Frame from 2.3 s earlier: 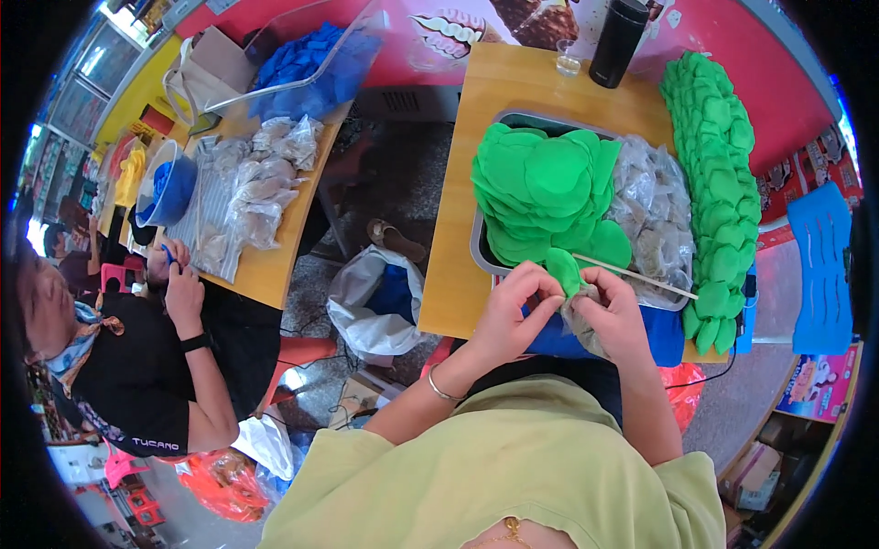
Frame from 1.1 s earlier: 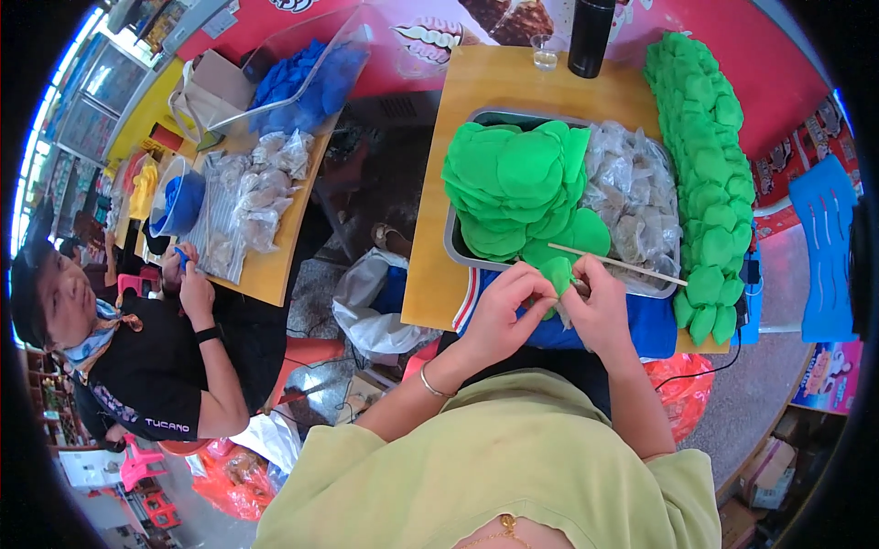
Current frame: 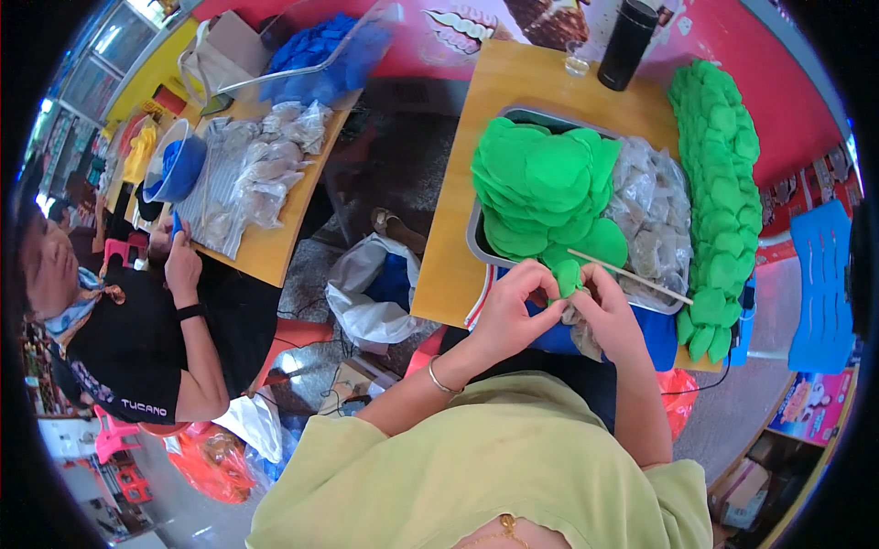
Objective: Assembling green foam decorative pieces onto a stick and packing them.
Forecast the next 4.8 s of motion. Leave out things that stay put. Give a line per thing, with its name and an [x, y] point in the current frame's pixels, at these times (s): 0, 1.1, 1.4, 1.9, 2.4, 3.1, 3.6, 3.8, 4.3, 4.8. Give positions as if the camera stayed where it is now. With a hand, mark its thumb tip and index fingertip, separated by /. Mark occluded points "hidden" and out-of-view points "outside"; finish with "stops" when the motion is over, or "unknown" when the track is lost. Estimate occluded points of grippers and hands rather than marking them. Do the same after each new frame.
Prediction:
green fabric pouch: [567, 277] [572, 268] [569, 268] [570, 274] [570, 266] [569, 286] [567, 277] [571, 283] [550, 291] [553, 293]
small clear sachet of filling: [581, 324] [575, 291] [580, 305] [578, 294] [587, 296] [587, 311] [586, 320] [588, 324] [580, 328] [582, 308]
left hand: [566, 301]/[556, 294] [570, 297]/[558, 288] [565, 290]/[556, 288] [566, 290]/[559, 288] [570, 291]/[562, 287] [580, 301]/[568, 294] [575, 308]/[566, 299] [579, 318]/[574, 304] [553, 274]/[556, 267] [566, 292]/[561, 273]
right hand: [570, 295]/[579, 285] [580, 293]/[595, 282] [578, 297]/[588, 279] [582, 294]/[582, 282] [582, 286]/[584, 274] [592, 287]/[595, 284] [586, 291]/[588, 277] [586, 293]/[590, 277] [577, 310]/[583, 292] [576, 294]/[588, 276]

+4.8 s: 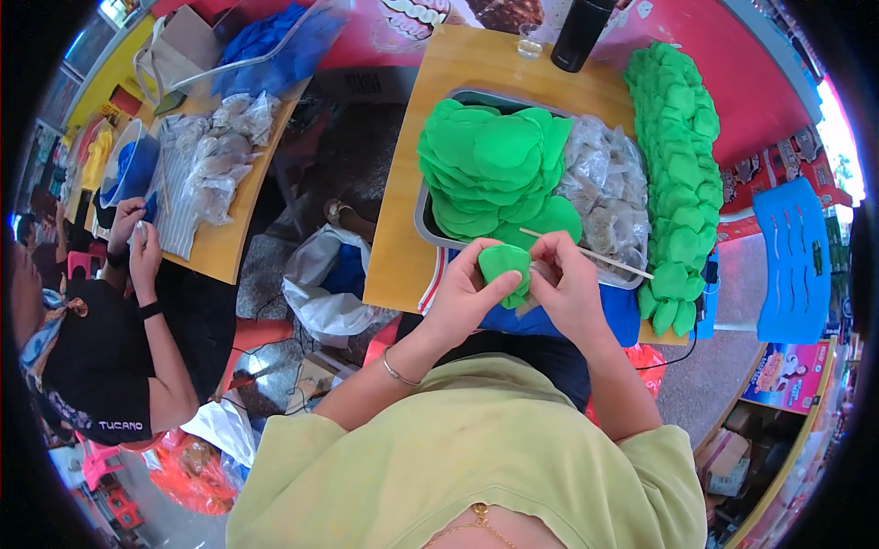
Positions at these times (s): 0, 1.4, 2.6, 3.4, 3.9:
green fabric pouch: [505, 272] [511, 257] [485, 287] [481, 290] [495, 280]
small clear sachet of filling: [537, 285] [547, 243] [519, 267] [511, 270] [537, 260]
left hand: [518, 269]/[512, 251] [460, 281]/[480, 247] [399, 477]/[479, 468] [395, 191]/[394, 169] [513, 281]/[517, 248]
right hand: [530, 272]/[541, 252] [527, 259]/[538, 235] [505, 281]/[517, 261] [500, 285]/[509, 267] [519, 277]/[524, 247]

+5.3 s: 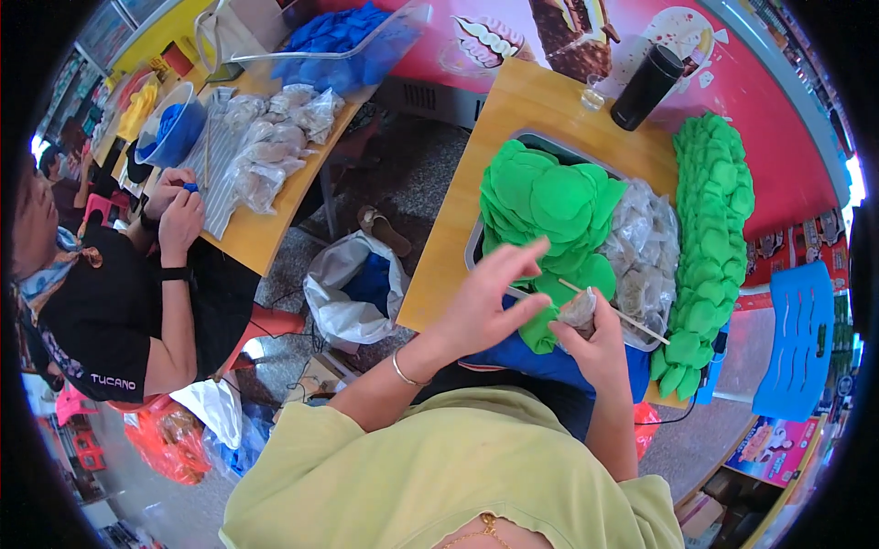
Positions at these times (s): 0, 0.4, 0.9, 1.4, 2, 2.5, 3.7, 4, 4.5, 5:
green fabric pouch: [538, 327] [539, 318] [550, 318] [546, 321] [545, 322] [555, 309] [544, 305] [543, 301] [538, 295] [551, 304]
small clear sachet of filling: [578, 310] [584, 307] [598, 312] [595, 323] [586, 326] [586, 322] [579, 312] [576, 320] [562, 329] [577, 325]
left hand: [546, 295]/[543, 236] [551, 307]/[552, 304] [561, 307]/[562, 296] [562, 304]/[562, 296] [567, 314]/[561, 309] [573, 309]/[571, 289] [552, 304]/[555, 290] [550, 296]/[553, 284] [549, 285]/[550, 279] [567, 302]/[565, 296]
right hand: [558, 322]/[571, 303] [567, 317]/[580, 300] [581, 316]/[591, 301] [574, 325]/[581, 316] [562, 323]/[573, 314] [567, 313]/[580, 300] [569, 317]/[578, 299] [572, 316]/[577, 308] [569, 313]/[572, 302] [569, 308]/[585, 304]

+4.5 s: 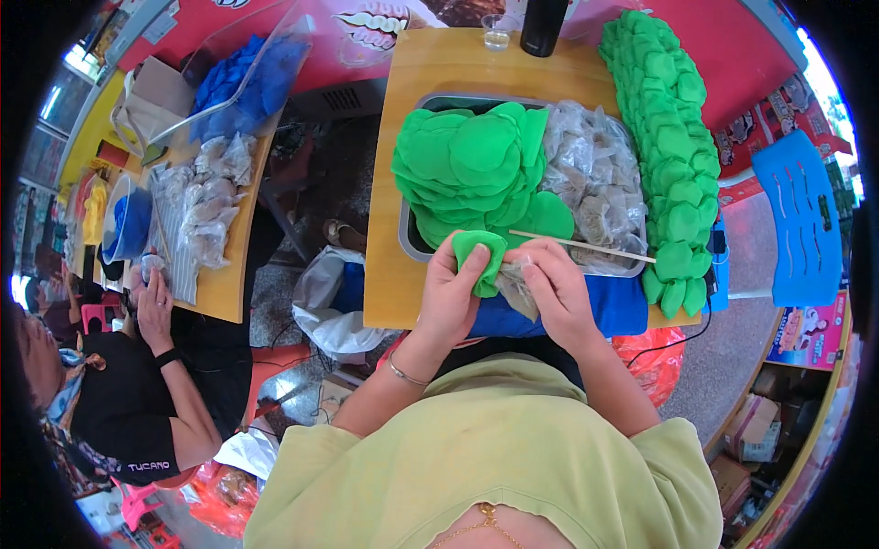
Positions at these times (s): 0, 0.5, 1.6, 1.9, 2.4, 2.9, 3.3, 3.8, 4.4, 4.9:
green fabric pouch: [481, 259] [497, 264] [518, 254] [539, 259] [525, 265] [503, 271] [468, 244] [459, 254] [474, 261] [501, 256]
small clear sachet of filling: [518, 287] [535, 277] [550, 275] [560, 281] [549, 285] [535, 286] [510, 247] [501, 262] [517, 268] [538, 259]
left hand: [488, 245]/[489, 238] [511, 258]/[508, 251] [506, 264]/[496, 230] [484, 469]/[536, 454] [406, 220]/[398, 173] [507, 271]/[516, 251] [477, 246]/[474, 226] [466, 244]/[469, 238] [485, 245]/[484, 248] [515, 254]/[507, 237]
right hand: [520, 268]/[519, 255] [520, 262]/[536, 252] [543, 256]/[545, 240] [558, 245]/[564, 241] [544, 253]/[550, 244] [526, 264]/[526, 246] [507, 252]/[509, 234] [498, 260]/[498, 240] [500, 271]/[504, 256] [516, 256]/[525, 231]

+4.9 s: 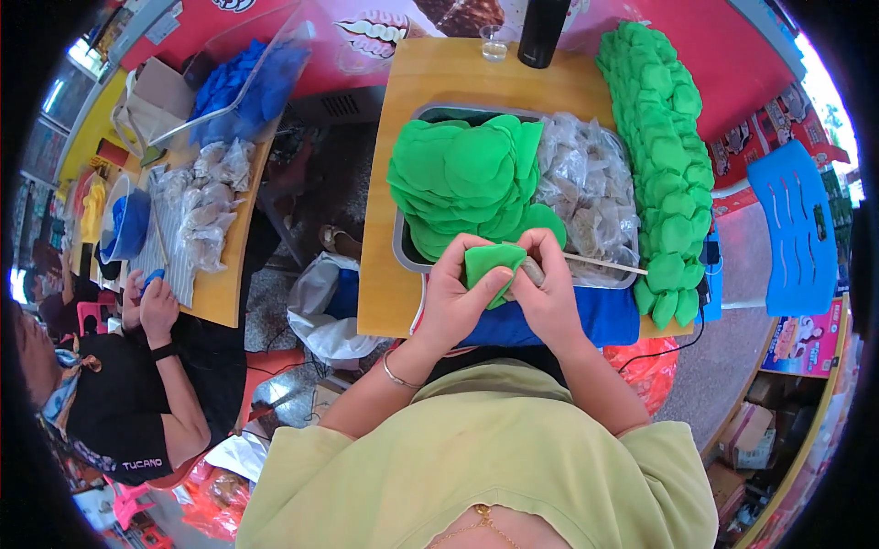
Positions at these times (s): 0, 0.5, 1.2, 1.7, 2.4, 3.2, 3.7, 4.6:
green fabric pouch: [493, 269] [487, 271] [498, 280] [504, 289] [508, 309] [505, 307] [501, 307] [494, 309]
small clear sachet of filling: [530, 272] [522, 271] [518, 293] [523, 300] [528, 304] [514, 318] [511, 310] [499, 299]
left hand: [507, 267]/[500, 251] [496, 259]/[485, 234] [497, 301]/[493, 291] [499, 316]/[493, 308] [497, 318]/[504, 310] [492, 328]/[497, 318] [492, 314]/[499, 298] [483, 311]/[496, 301]
right hand: [509, 269]/[517, 244] [518, 279]/[515, 250] [513, 289]/[524, 276] [516, 298]/[526, 281] [529, 314]/[533, 292] [526, 319]/[525, 308] [520, 320]/[518, 305] [524, 310]/[523, 289]

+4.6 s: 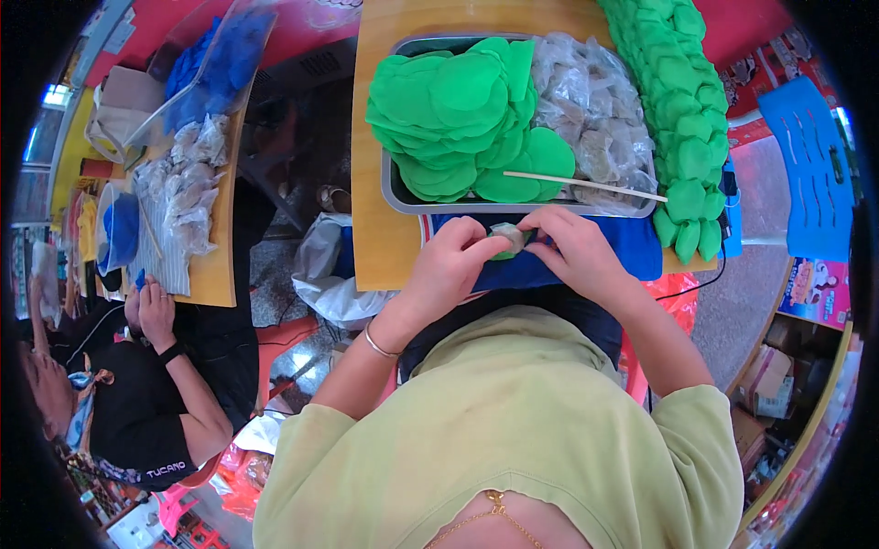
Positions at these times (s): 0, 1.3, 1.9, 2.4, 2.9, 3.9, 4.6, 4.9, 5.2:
green fabric pouch: [503, 248] [515, 247] [514, 250] [526, 254] [515, 255] [537, 255] [544, 255] [530, 260] [530, 266]
small clear sachet of filling: [507, 236] [509, 239] [510, 236] [517, 236] [514, 240] [536, 237] hidden hidden hidden
left hand: [490, 252]/[503, 239] [509, 257]/[514, 243] [505, 252]/[516, 241] [516, 255]/[516, 246] [515, 249]/[509, 232] [530, 265]/[528, 248] [538, 265]/[533, 252] [524, 261]/[516, 246] [523, 265]/[517, 256]
right hand: [536, 247]/[532, 223] [547, 249]/[539, 239] [546, 252]/[541, 245] [548, 249]/[545, 241] [542, 250]/[547, 238] [552, 250]/[548, 249] [558, 243]/[548, 230] [553, 243]/[541, 234] [547, 251]/[541, 246]

